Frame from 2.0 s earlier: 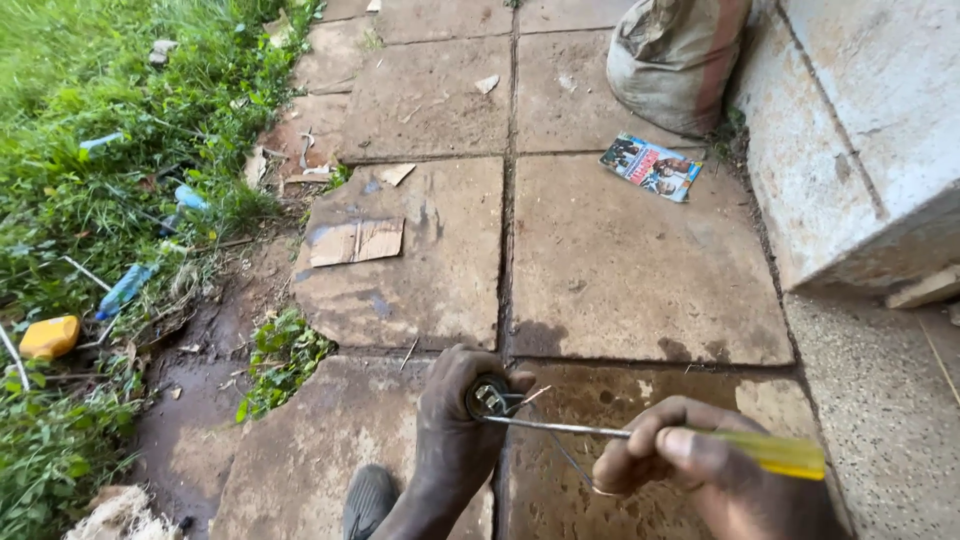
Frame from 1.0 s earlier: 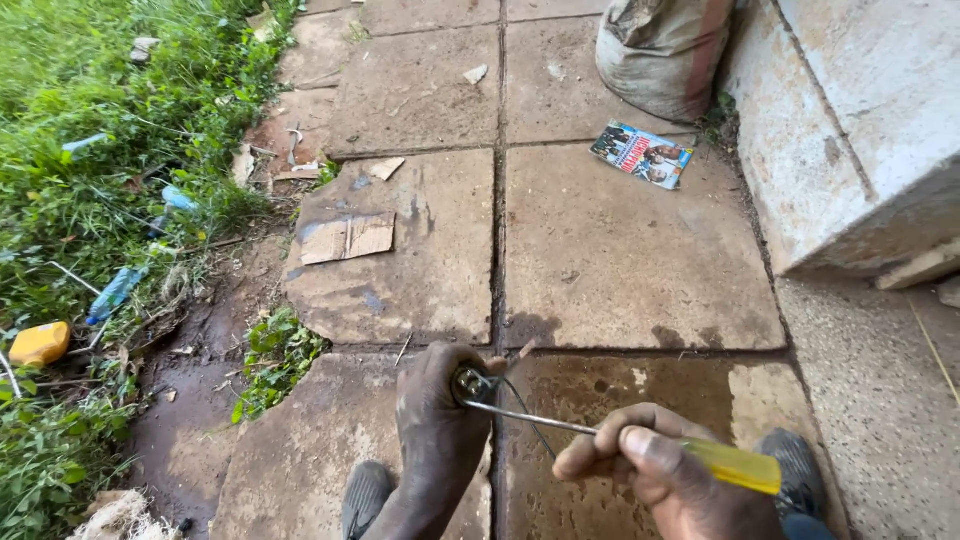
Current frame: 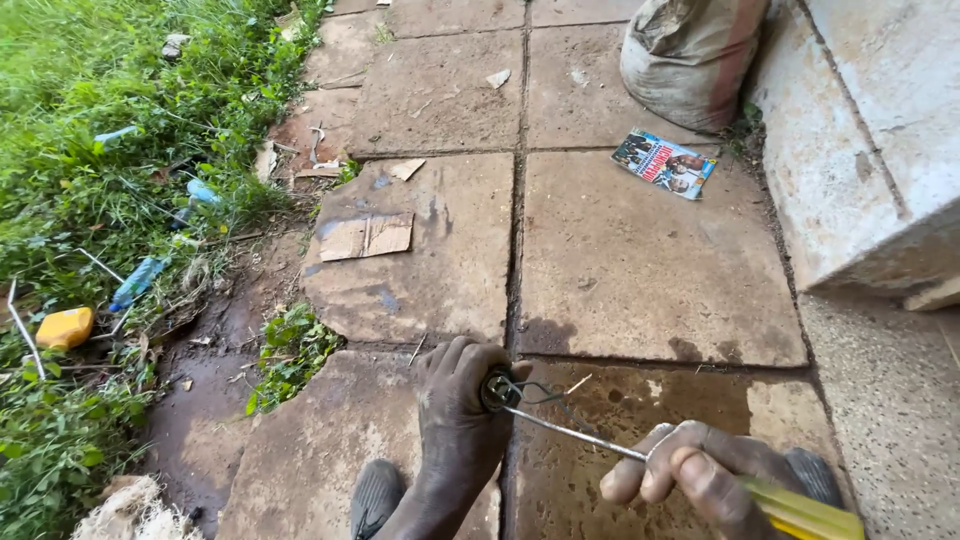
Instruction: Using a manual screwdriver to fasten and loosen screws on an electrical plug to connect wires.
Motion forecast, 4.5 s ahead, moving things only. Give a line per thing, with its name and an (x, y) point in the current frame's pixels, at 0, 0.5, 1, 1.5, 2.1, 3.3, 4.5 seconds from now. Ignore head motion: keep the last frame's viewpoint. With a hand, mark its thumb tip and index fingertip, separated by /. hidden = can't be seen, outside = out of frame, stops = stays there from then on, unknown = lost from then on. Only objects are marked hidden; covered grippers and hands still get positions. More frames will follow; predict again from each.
yellow-handled screwdriver: (696, 474) (694, 466) (633, 506) (633, 508) (726, 439) (678, 452) (737, 498)
black cylindrical plug with wires: (498, 388) (508, 409) (482, 379) (478, 382) (518, 401) (516, 404) (538, 426)
left hand: (534, 367)/(509, 370) (543, 384)/(519, 390) (512, 367)/(490, 372) (521, 357)/(494, 364) (559, 402)/(529, 385) (540, 395)/(517, 401) (560, 429)/(551, 410)
right hand: (684, 458)/(642, 493) (681, 456)/(661, 494) (612, 488)/(582, 516) (629, 509)/(605, 524) (711, 456)/(687, 455) (652, 456)/(610, 467) (682, 472)/(701, 527)

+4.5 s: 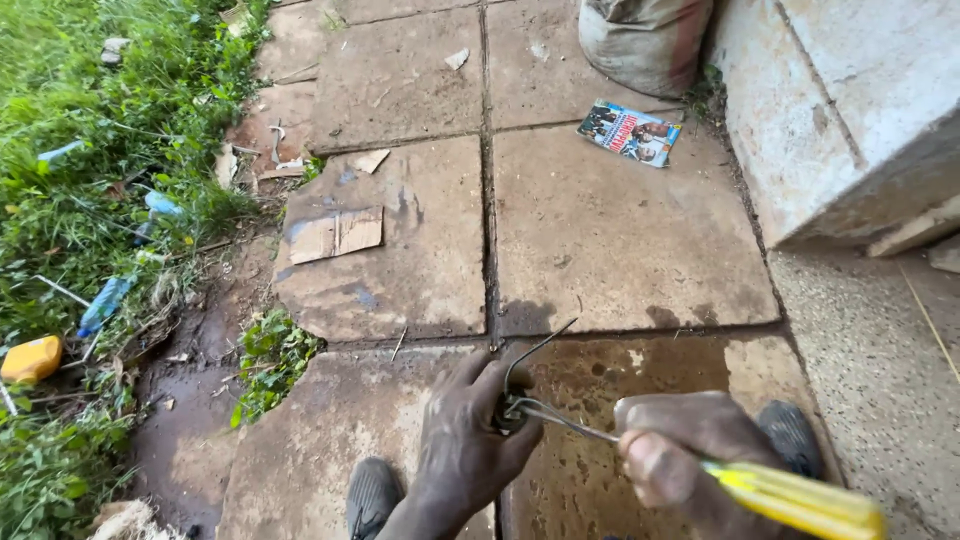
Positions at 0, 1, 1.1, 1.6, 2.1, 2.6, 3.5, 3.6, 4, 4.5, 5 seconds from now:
yellow-handled screwdriver: (698, 465) (583, 499) (580, 492) (568, 486) (559, 480) (626, 387) (614, 405) (611, 393) (605, 389) (623, 381) (633, 369)
black cylindrical plug with wires: (509, 411) (481, 381) (482, 373) (483, 376) (463, 367) (539, 395) (556, 417) (559, 417) (543, 410) (549, 409) (554, 407)
small metal ring: hidden hidden hidden hidden hidden hidden hidden (590, 419) (560, 420) (561, 431) (573, 432)
left hand: (532, 412)/(521, 394) (519, 380)/(499, 358) (518, 379)/(497, 360) (519, 374)/(495, 364) (502, 368)/(482, 343) (566, 407)/(547, 335) (597, 430)/(595, 398) (589, 432)/(581, 419) (571, 430)/(566, 415) (566, 419)/(551, 406) (588, 427)/(569, 386)
right hand: (642, 445)/(666, 497) (547, 488)/(539, 490) (549, 506)/(534, 485) (547, 479)/(523, 477) (529, 500)/(523, 485) (582, 385)/(594, 360) (572, 411)/(562, 398) (580, 406)/(573, 412) (572, 403)/(564, 403) (584, 394)/(592, 397) (600, 386)/(583, 376)

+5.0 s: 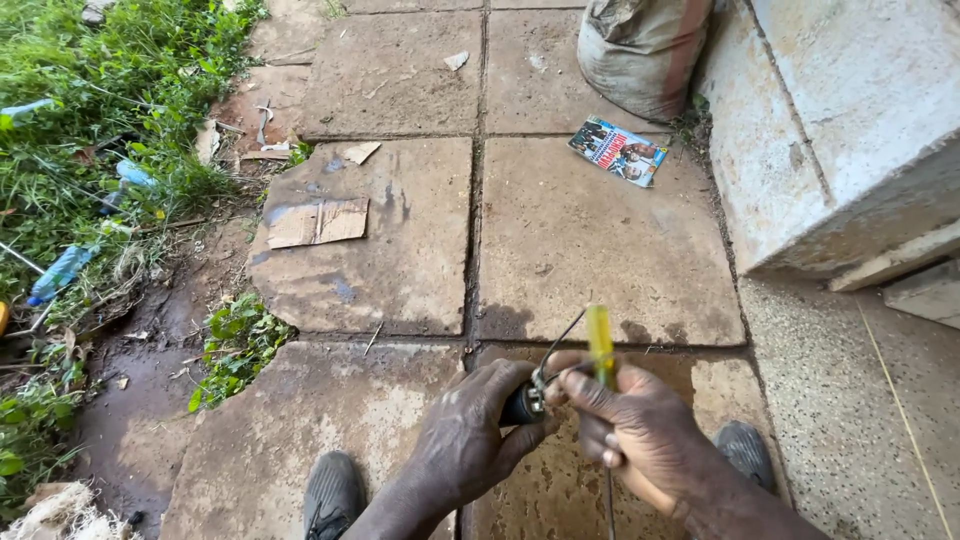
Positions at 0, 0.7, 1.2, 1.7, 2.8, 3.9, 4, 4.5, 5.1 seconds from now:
yellow-handled screwdriver: (605, 370) (596, 450) (590, 428) (641, 407) (589, 402) (567, 424) (564, 427) (556, 462) (551, 463)
black cylindrical plug with wires: (525, 402) (546, 331) (614, 318) (532, 399) (523, 417) (511, 433) (513, 437) (514, 432) (493, 416)
small metal ring: (557, 393) (558, 481) (484, 530) stops
left hand: (556, 423)/(541, 383) (565, 345)/(550, 315) (613, 337)/(606, 308) (544, 413)/(536, 342) (548, 444)/(528, 356) (520, 457)/(520, 434) (520, 463)/(531, 443) (529, 442)/(515, 438) (515, 424)/(495, 404)
right hand: (572, 385)/(556, 374) (574, 465)/(575, 460) (570, 433)/(565, 438) (603, 412)/(596, 395) (550, 410)/(548, 407) (536, 433)/(550, 444) (532, 436)/(544, 446) (535, 467)/(531, 446) (503, 467)/(497, 434)

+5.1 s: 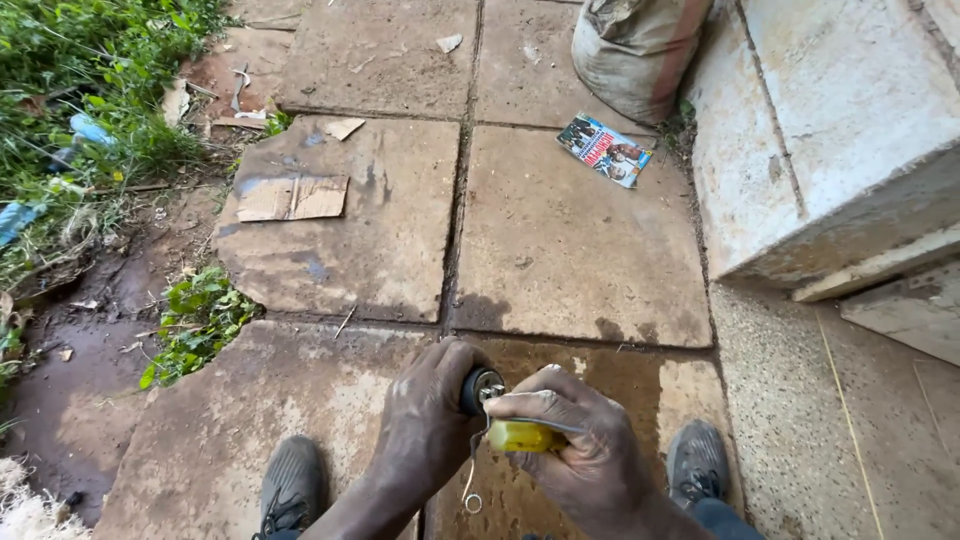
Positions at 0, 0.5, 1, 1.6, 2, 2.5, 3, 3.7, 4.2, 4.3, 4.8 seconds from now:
yellow-handled screwdriver: (543, 438) (581, 398) (580, 392) (583, 393) (566, 399) (566, 400) (560, 422) (581, 402) (572, 412) (574, 405) (599, 394)
black cylindrical plug with wires: (483, 391) (500, 406) (501, 402) (502, 392) (506, 398) (505, 396) (507, 399) (514, 399) stops
left hand: (501, 403)/(484, 382) (511, 422)/(506, 404) (547, 409)/(498, 419) (539, 416)/(513, 407) (531, 427)/(512, 414) (531, 413)/(501, 396) (542, 414)/(504, 398) (541, 420)/(514, 393) (545, 407)/(515, 361) (542, 408)/(521, 359) (545, 423)/(536, 371)
right hand: (494, 441)/(490, 407) (533, 400)/(528, 397) (534, 393)/(529, 387) (533, 392)/(524, 392) (513, 399)/(511, 395) (517, 391)/(515, 378) (525, 401)/(525, 376) (533, 390)/(541, 377) (534, 393)/(543, 379) (543, 394)/(543, 376) (545, 391)/(541, 364)

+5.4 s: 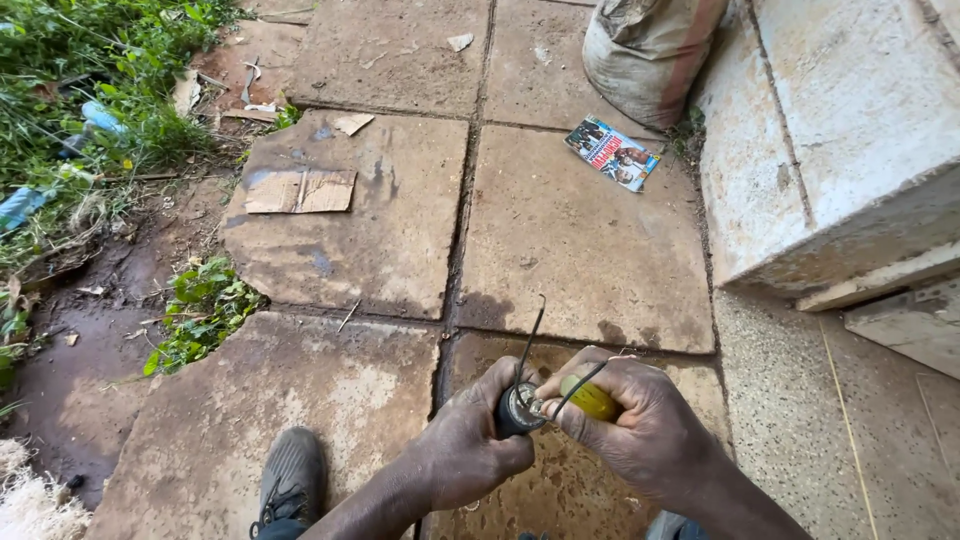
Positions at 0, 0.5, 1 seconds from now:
yellow-handled screwdriver: (603, 407) (567, 415) (585, 406)
right hand: (547, 413)/(539, 400) (534, 416)/(539, 408) (551, 414)/(554, 418)

